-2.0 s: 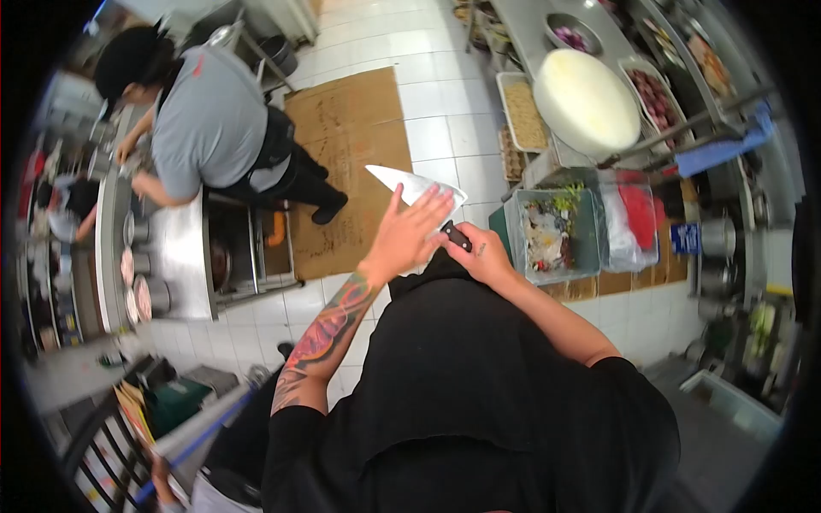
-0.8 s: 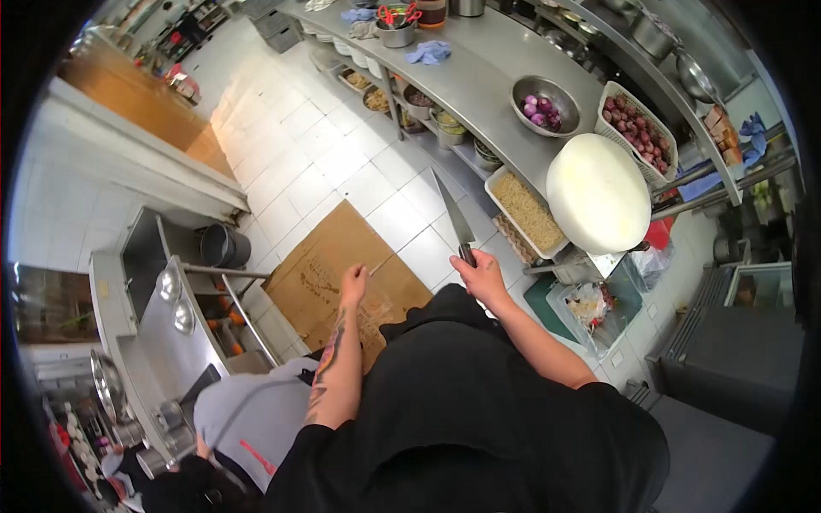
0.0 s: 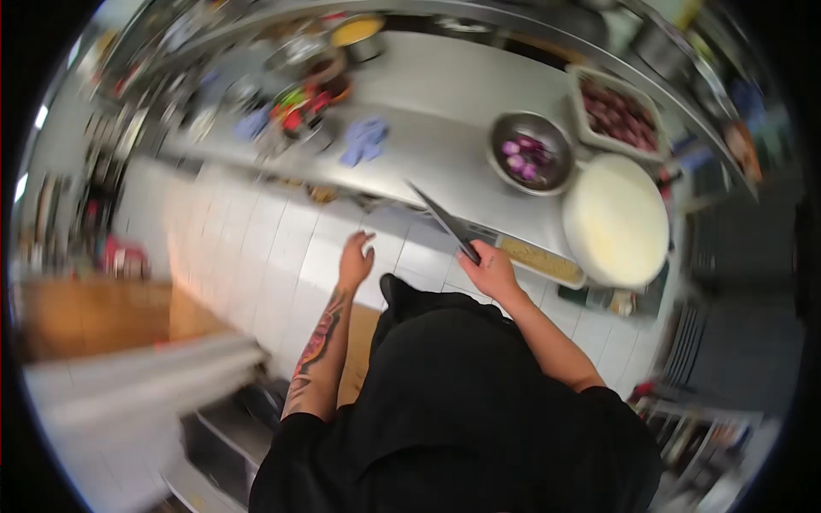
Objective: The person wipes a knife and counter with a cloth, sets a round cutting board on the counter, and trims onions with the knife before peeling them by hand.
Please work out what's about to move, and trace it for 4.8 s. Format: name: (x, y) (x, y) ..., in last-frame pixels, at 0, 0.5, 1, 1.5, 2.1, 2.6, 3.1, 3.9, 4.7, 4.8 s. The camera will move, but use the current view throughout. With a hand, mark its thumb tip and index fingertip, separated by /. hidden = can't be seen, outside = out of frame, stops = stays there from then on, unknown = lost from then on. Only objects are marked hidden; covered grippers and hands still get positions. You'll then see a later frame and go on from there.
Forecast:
large kitchen knife with dark handle: (448, 224) (452, 247) (384, 212) (367, 248) (346, 235) (306, 241) (273, 280) (245, 266) (249, 258) (248, 260)
blue wiping cloth: (363, 141) (363, 141) (363, 141) (363, 141) (363, 141) (363, 141) (363, 141) (363, 141) (363, 141) (380, 158)
left hand: (372, 248)/(372, 235) (449, 251)/(438, 261) (384, 213)/(385, 218) (369, 252)/(372, 259) (352, 242)/(347, 252) (308, 240)/(305, 248) (262, 259)/(267, 261) (243, 209)/(254, 210) (336, 185)/(361, 179) (391, 159)/(415, 142)
right hand: (460, 253)/(471, 254) (428, 283)/(444, 279) outside (445, 440)/(443, 441) (322, 264)/(335, 273) (288, 257)/(302, 265) (257, 281)/(270, 292) (230, 270)/(233, 271) (230, 261)/(240, 269) (228, 263)/(238, 271)

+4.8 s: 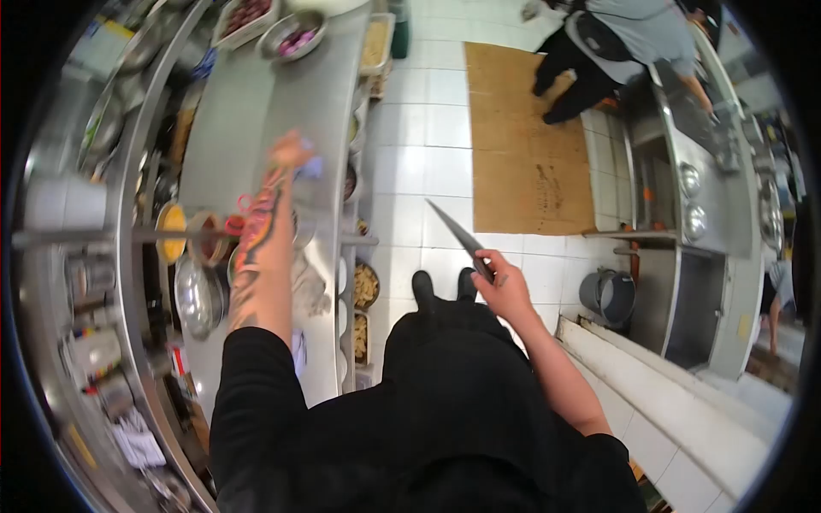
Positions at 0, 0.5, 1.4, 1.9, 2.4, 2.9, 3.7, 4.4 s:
large kitchen knife with dark handle: (460, 236) (503, 211) (488, 227) (541, 201) (530, 214) (565, 160) (513, 79) outside
blue wiping cloth: (309, 162) (336, 172) (499, 196) (417, 158) (512, 157) (419, 149) (286, 130) (286, 122)
left hand: (309, 147)/(290, 133) (334, 163)/(324, 155) (484, 194)/(486, 181) (413, 158)/(401, 141) (494, 170)/(507, 151) (410, 153)/(407, 138) (300, 140)/(283, 138) (332, 28)/(323, 37)
right hand: (476, 272)/(480, 252) (510, 239)/(511, 226) (517, 231)/(511, 247) (557, 242)/(567, 234) (554, 244)/(564, 242) (573, 179)/(582, 173) (519, 85)/(521, 83) outside

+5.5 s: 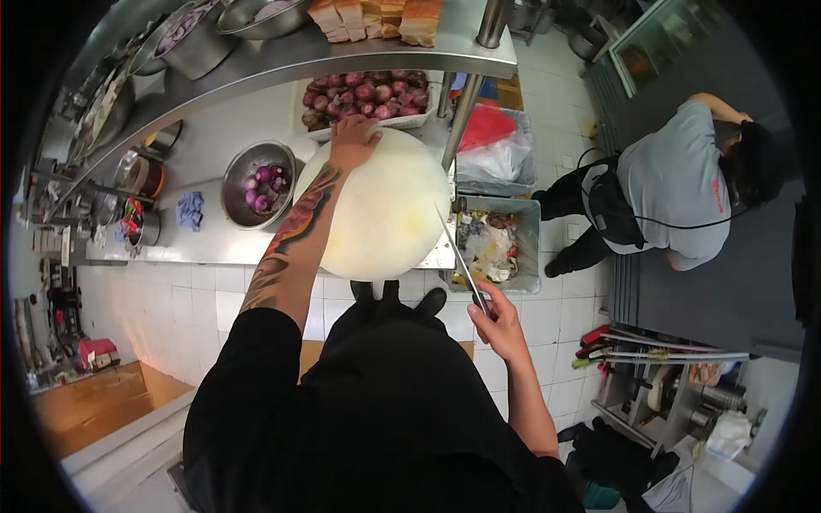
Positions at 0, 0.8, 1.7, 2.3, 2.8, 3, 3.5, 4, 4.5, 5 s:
large kitchen knife with dark handle: (460, 260) (445, 225) (394, 200) stops
left hand: (378, 131)/(374, 115) (398, 131)/(396, 114) (305, 223)/(308, 214) (335, 230)/(336, 218) (332, 225)/(335, 214) (331, 220)/(334, 213) (332, 211)/(331, 208) stops
right hand: (470, 305)/(473, 279) (422, 256)/(430, 243) (395, 238)/(400, 216) (523, 207)/(504, 205) (529, 320)/(510, 318) (489, 319)/(471, 308) (440, 279)/(435, 294) unknown

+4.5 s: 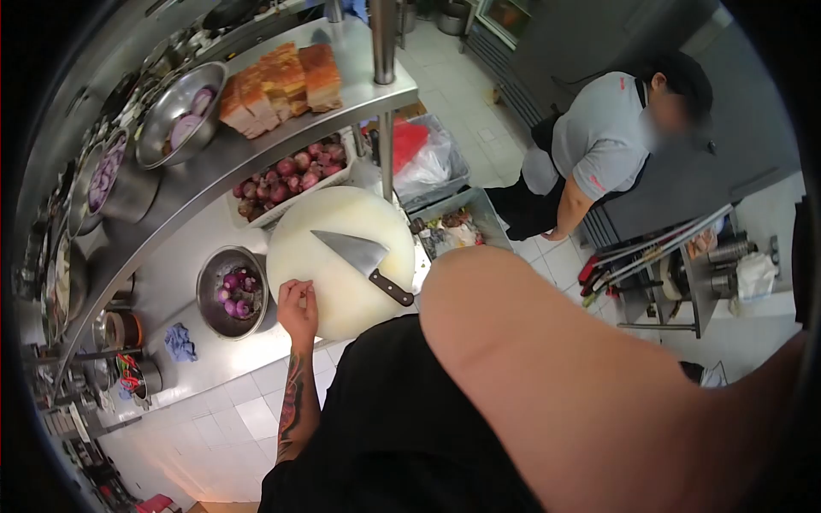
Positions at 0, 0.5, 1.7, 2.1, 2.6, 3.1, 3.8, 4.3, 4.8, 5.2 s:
large kitchen knife with dark handle: (361, 256) (361, 256) (354, 250) (390, 260) (460, 244) (440, 260) (460, 266) (484, 268) (506, 266) (485, 261)
small red onion: hidden hidden hidden hidden (399, 242) (429, 248) (459, 252) (484, 253) (480, 257) (474, 258)
left hand: (310, 286)/(310, 281) (309, 284)/(309, 280) (290, 218)/(288, 210) (291, 158)/(283, 153) (382, 239)/(393, 228) (427, 253)/(424, 239) (461, 255)/(458, 246) (485, 253)/(481, 247) (478, 251)/(474, 237) (468, 253)/(473, 245)

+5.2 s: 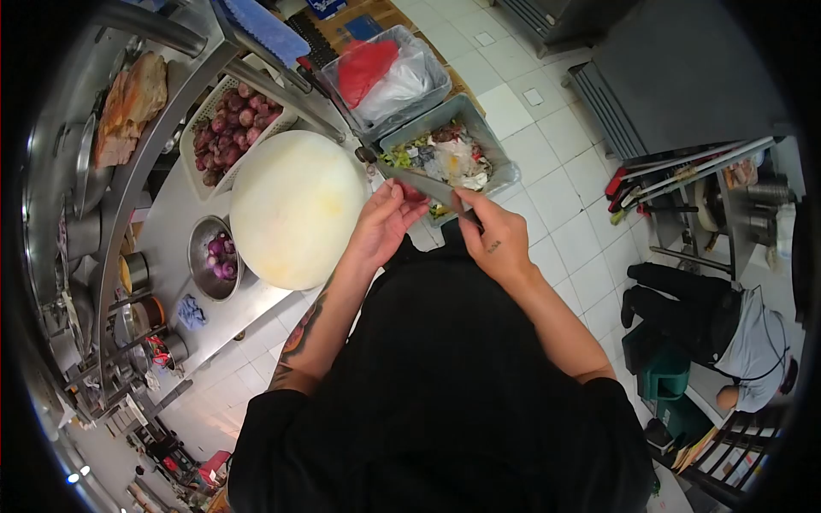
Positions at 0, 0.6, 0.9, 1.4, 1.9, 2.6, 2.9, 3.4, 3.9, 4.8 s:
large kitchen knife with dark handle: (428, 190) (407, 206) (412, 210) (431, 196) (495, 206) (353, 189) (342, 195) (308, 217) (280, 193) (287, 192)
small red onion: (410, 190) (401, 193) (409, 195) (424, 182) (411, 196) (330, 200) (328, 216) (311, 244) (268, 243) (295, 193)
left hand: (396, 186)/(411, 172) (397, 198)/(404, 185) (405, 200)/(408, 187) (429, 193)/(424, 174) (402, 187)/(409, 174) (304, 202)/(333, 184) (307, 217)/(330, 199) (311, 253)/(310, 221) (268, 247)/(265, 223) (299, 205)/(292, 166)
right hand: (467, 213)/(464, 185) (454, 228)/(447, 197) (457, 233)/(449, 206) (475, 222)/(471, 195) (506, 230)/(510, 231) (374, 226)/(382, 228) (364, 230)/(370, 232) (340, 244)/(354, 244) (301, 210)/(297, 194) (315, 187)/(315, 179)

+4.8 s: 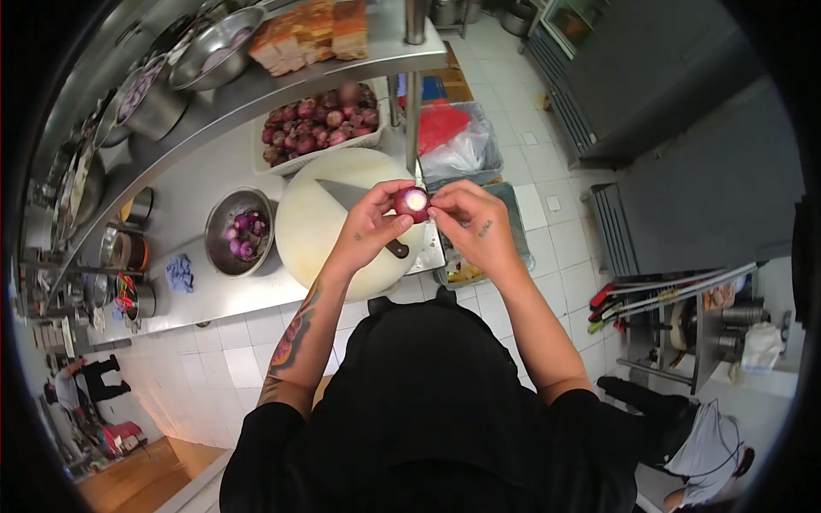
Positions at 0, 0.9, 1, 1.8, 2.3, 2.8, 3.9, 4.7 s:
small red onion: (412, 204) (454, 205) (458, 204) (435, 201) (450, 207) (445, 214) (442, 209) (457, 198)
left hand: (412, 215)/(413, 182) (449, 207)/(452, 184) (450, 203)/(455, 184) (421, 196)/(445, 187) (434, 193)/(448, 198) (430, 205)/(442, 205) (441, 200)/(449, 186) (440, 186)/(454, 182)
right hand: (436, 207)/(438, 201) (486, 199)/(482, 197) (480, 202)/(477, 197) (512, 190)/(508, 189) (469, 208)/(469, 195) (463, 213)/(463, 207) (464, 202)/(465, 199) (472, 205)/(483, 192)

